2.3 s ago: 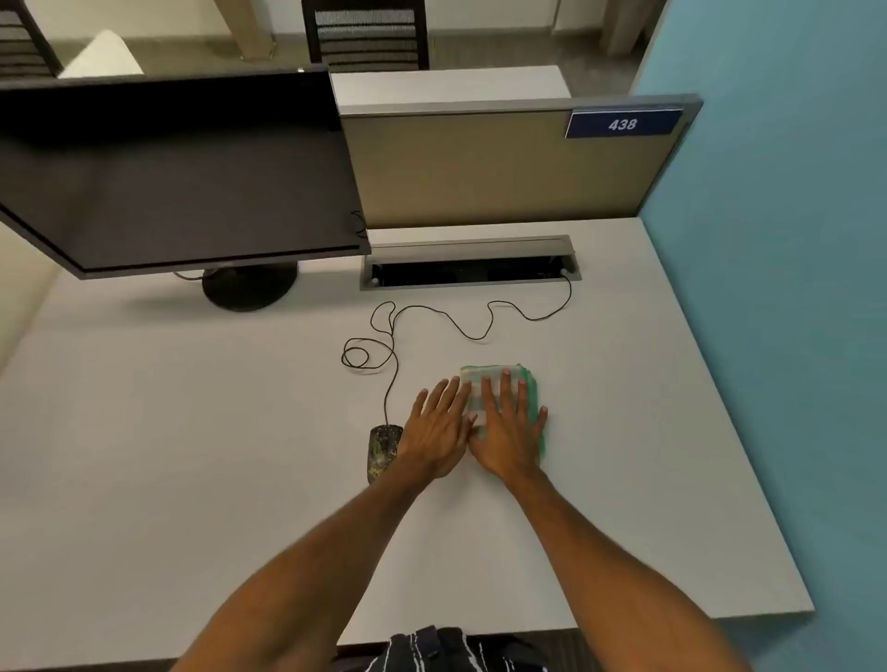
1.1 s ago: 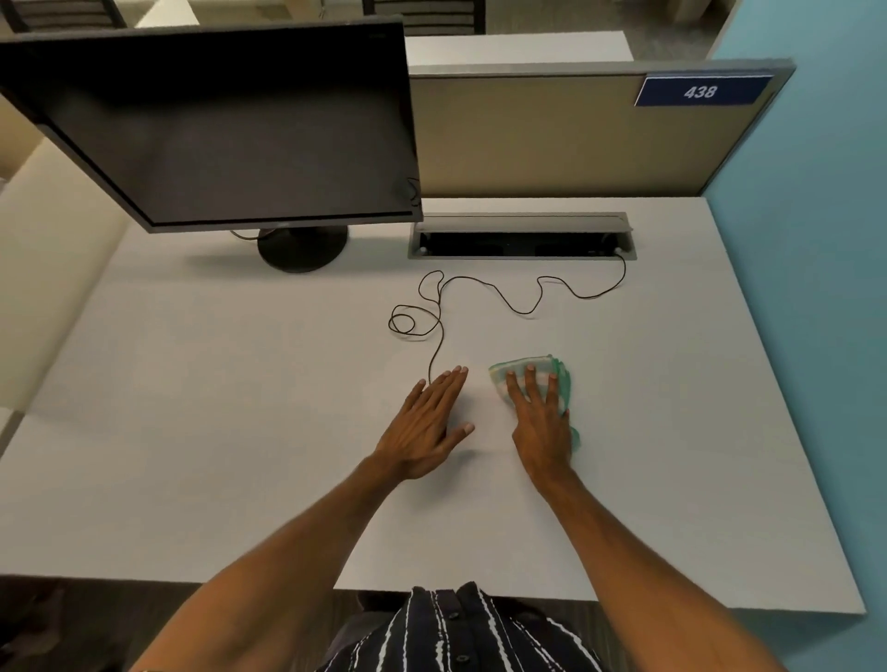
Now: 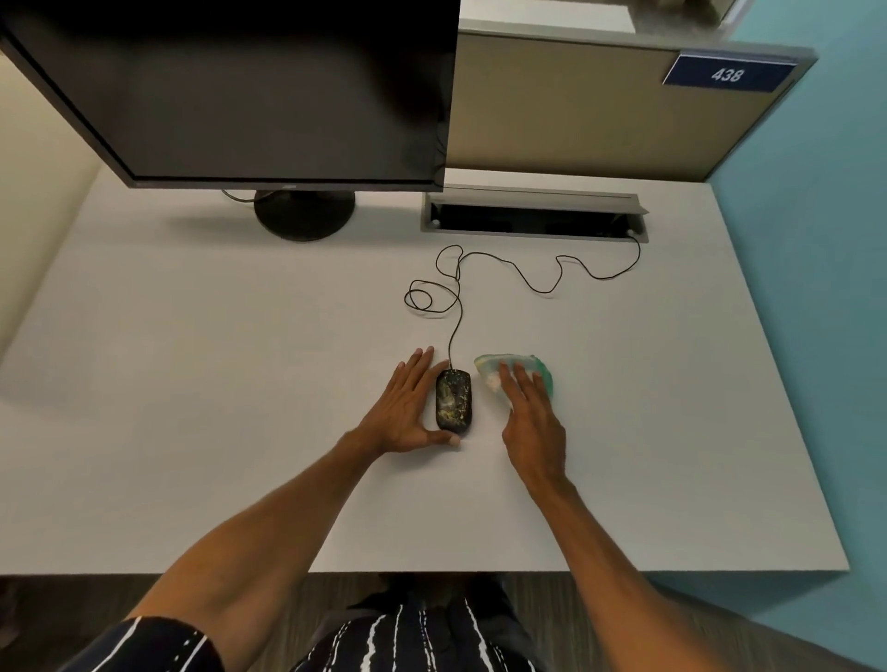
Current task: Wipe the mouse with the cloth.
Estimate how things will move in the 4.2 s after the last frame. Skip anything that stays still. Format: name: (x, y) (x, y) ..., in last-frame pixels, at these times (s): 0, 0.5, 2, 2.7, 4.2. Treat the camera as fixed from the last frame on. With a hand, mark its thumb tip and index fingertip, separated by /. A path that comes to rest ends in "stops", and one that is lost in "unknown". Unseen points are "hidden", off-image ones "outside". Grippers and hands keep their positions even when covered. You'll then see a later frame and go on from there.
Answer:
green and white cloth: (518, 378) (495, 364) (496, 362) (506, 363) (505, 374)
right hand: (521, 416)/(508, 368) (501, 398)/(465, 357) (497, 395)/(468, 349) (513, 396)/(484, 352) (511, 412)/(482, 364)

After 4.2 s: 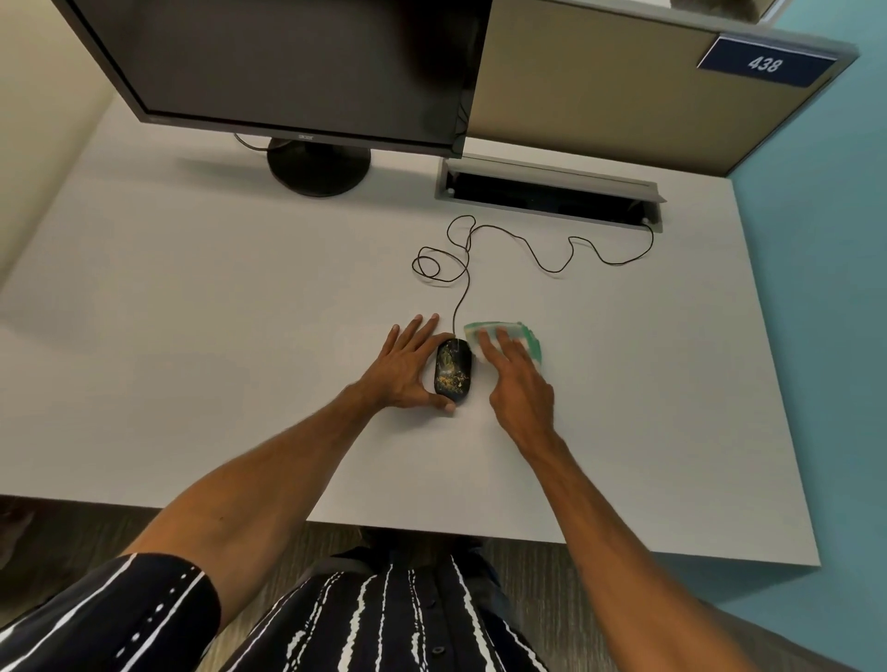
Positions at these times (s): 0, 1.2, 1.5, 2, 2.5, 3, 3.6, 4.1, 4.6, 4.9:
green and white cloth: (507, 346) (493, 387) (515, 379) (495, 397) (483, 387) (483, 377) (479, 385) (478, 381) (501, 385) (474, 377)
right hand: (509, 384)/(486, 334) (503, 430)/(472, 382) (519, 424)/(491, 368) (501, 440)/(468, 394) (489, 428)/(457, 385) (489, 426)/(458, 379) (486, 426)/(455, 385) (484, 422)/(451, 378) (514, 429)/(474, 377) (485, 416)/(446, 371)

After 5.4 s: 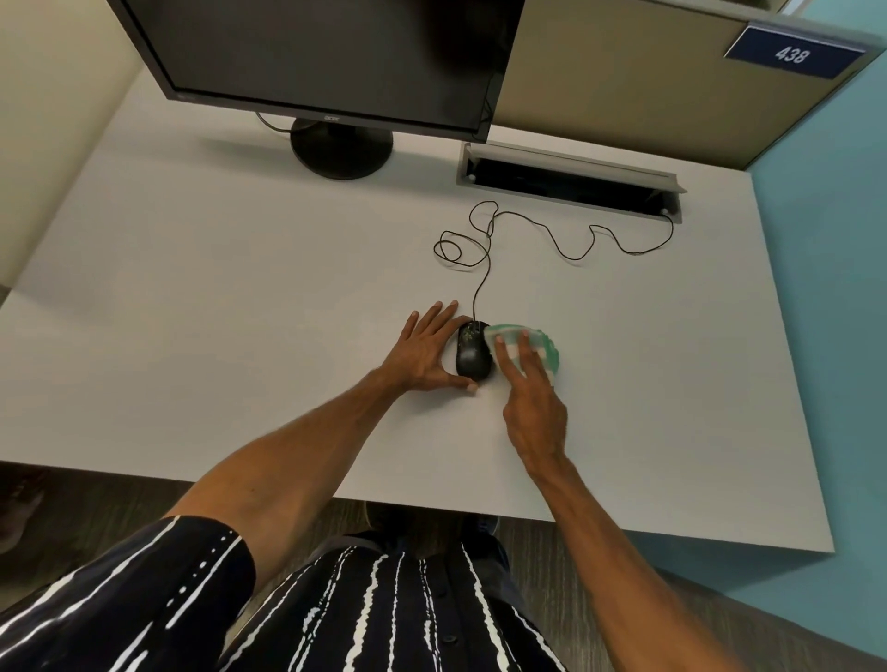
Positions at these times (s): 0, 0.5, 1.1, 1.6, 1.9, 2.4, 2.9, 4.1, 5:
green and white cloth: (527, 355) (507, 369) (494, 349) (528, 379) (516, 365) (519, 367) (500, 347) (501, 354) (505, 355)
right hand: (528, 401)/(500, 343) (526, 416)/(485, 372) (517, 389)/(471, 355) (533, 421)/(502, 385) (541, 405)/(493, 367) (534, 418)/(493, 366) (494, 387)/(470, 343) (513, 390)/(471, 354) (521, 400)/(478, 358)

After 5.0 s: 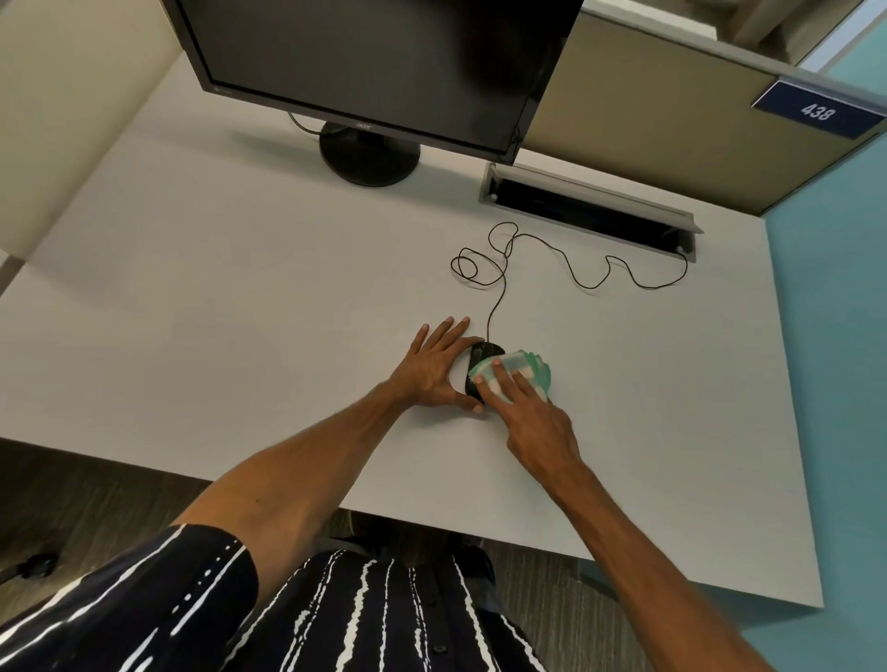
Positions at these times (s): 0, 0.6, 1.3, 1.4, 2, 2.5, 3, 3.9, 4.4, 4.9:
green and white cloth: (514, 378) (517, 355) (518, 382) (526, 370) (513, 363) (525, 350) (510, 350) (495, 366) (548, 364) (523, 354)
right hand: (525, 425)/(487, 378) (500, 383)/(488, 342) (535, 429)/(489, 379) (539, 415)/(500, 363) (498, 389)/(482, 348) (528, 391)/(501, 334) (487, 378)/(480, 337) (485, 407)/(463, 373) (572, 416)/(518, 367) (498, 370)/(495, 336)

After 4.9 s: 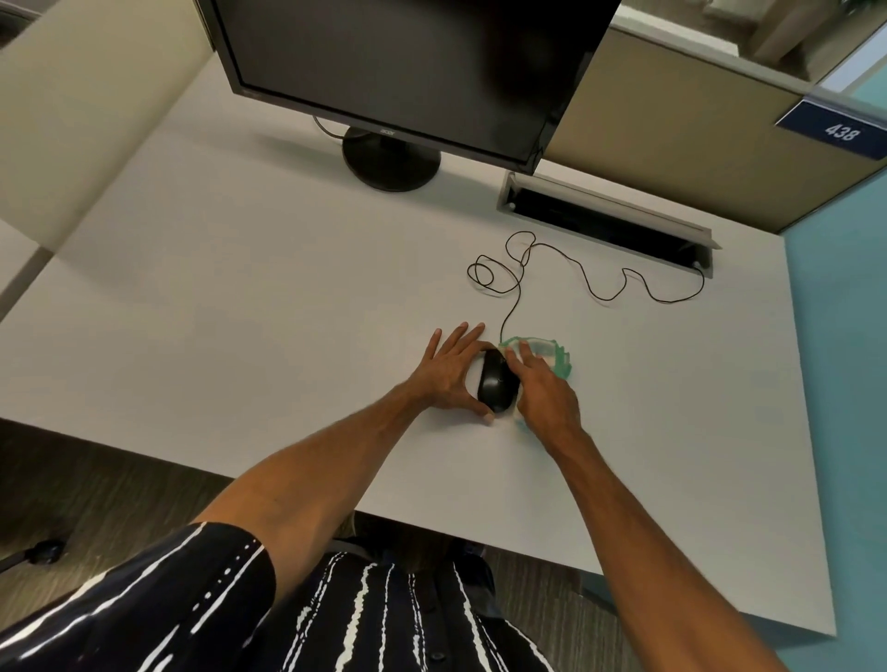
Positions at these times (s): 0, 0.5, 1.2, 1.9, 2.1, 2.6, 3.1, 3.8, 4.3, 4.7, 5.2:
green and white cloth: (538, 363) (541, 396) (549, 351) (563, 382) (543, 356) (530, 355) (550, 361) (560, 378) stops
left hand: (492, 416)/(490, 343) (494, 418)/(491, 344) (493, 415)/(489, 343) (494, 416)/(490, 343) (494, 416)/(489, 342) (493, 415)/(486, 339) (491, 415)/(487, 342) (495, 415)/(491, 340) (505, 420)/(506, 337) (514, 415)/(506, 337) (515, 411)/(502, 339)
right hand: (512, 378)/(510, 344) (530, 431)/(515, 378) (537, 378)/(523, 338) (563, 414)/(537, 369) (533, 391)/(515, 347) (506, 382)/(501, 345) (537, 392)/(525, 344) (551, 410)/(535, 358) (552, 419)/(534, 365) (539, 400)/(541, 353) (522, 410)/(534, 354)

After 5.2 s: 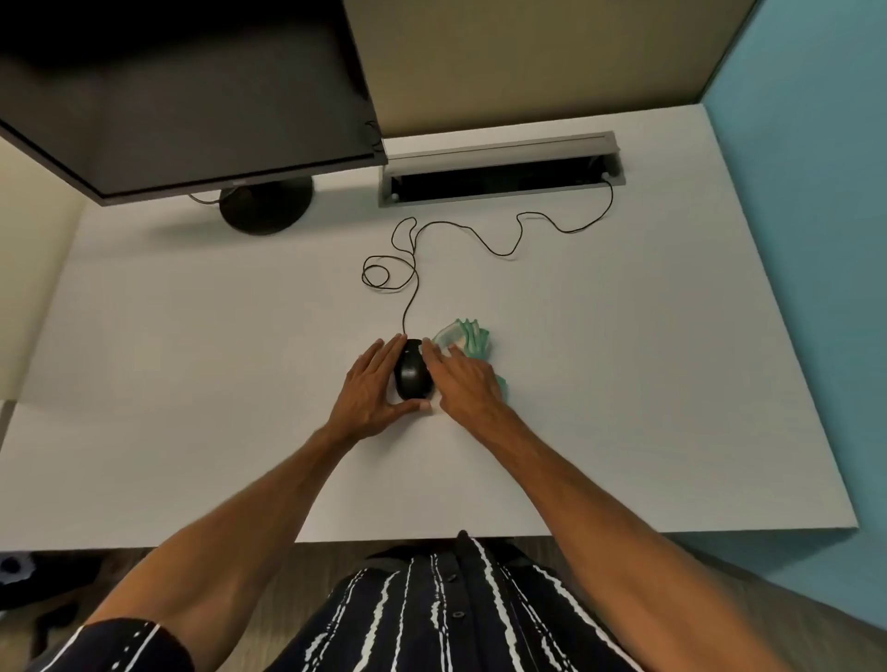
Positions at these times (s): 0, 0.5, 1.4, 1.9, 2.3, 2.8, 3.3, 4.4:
green and white cloth: (467, 348) (477, 335) (459, 357) (456, 356) (415, 350) (421, 348) (413, 361) (429, 376)
black wired mouse: (413, 370) (409, 367) (403, 365) (402, 368) (398, 380) (397, 378) (395, 381) (396, 370)
left hand: (428, 403)/(398, 337) (426, 397)/(395, 335) (423, 398)/(390, 335) (428, 403)/(390, 335) (359, 400)/(380, 342) (361, 399)/(375, 345) (362, 392)/(380, 345) (364, 395)/(382, 344)
right hand: (436, 399)/(433, 341) (485, 375)/(458, 325) (477, 395)/(445, 361) (471, 396)/(443, 361) (432, 396)/(393, 360) (441, 386)/(398, 358) (425, 401)/(393, 373) (466, 418)/(415, 388)

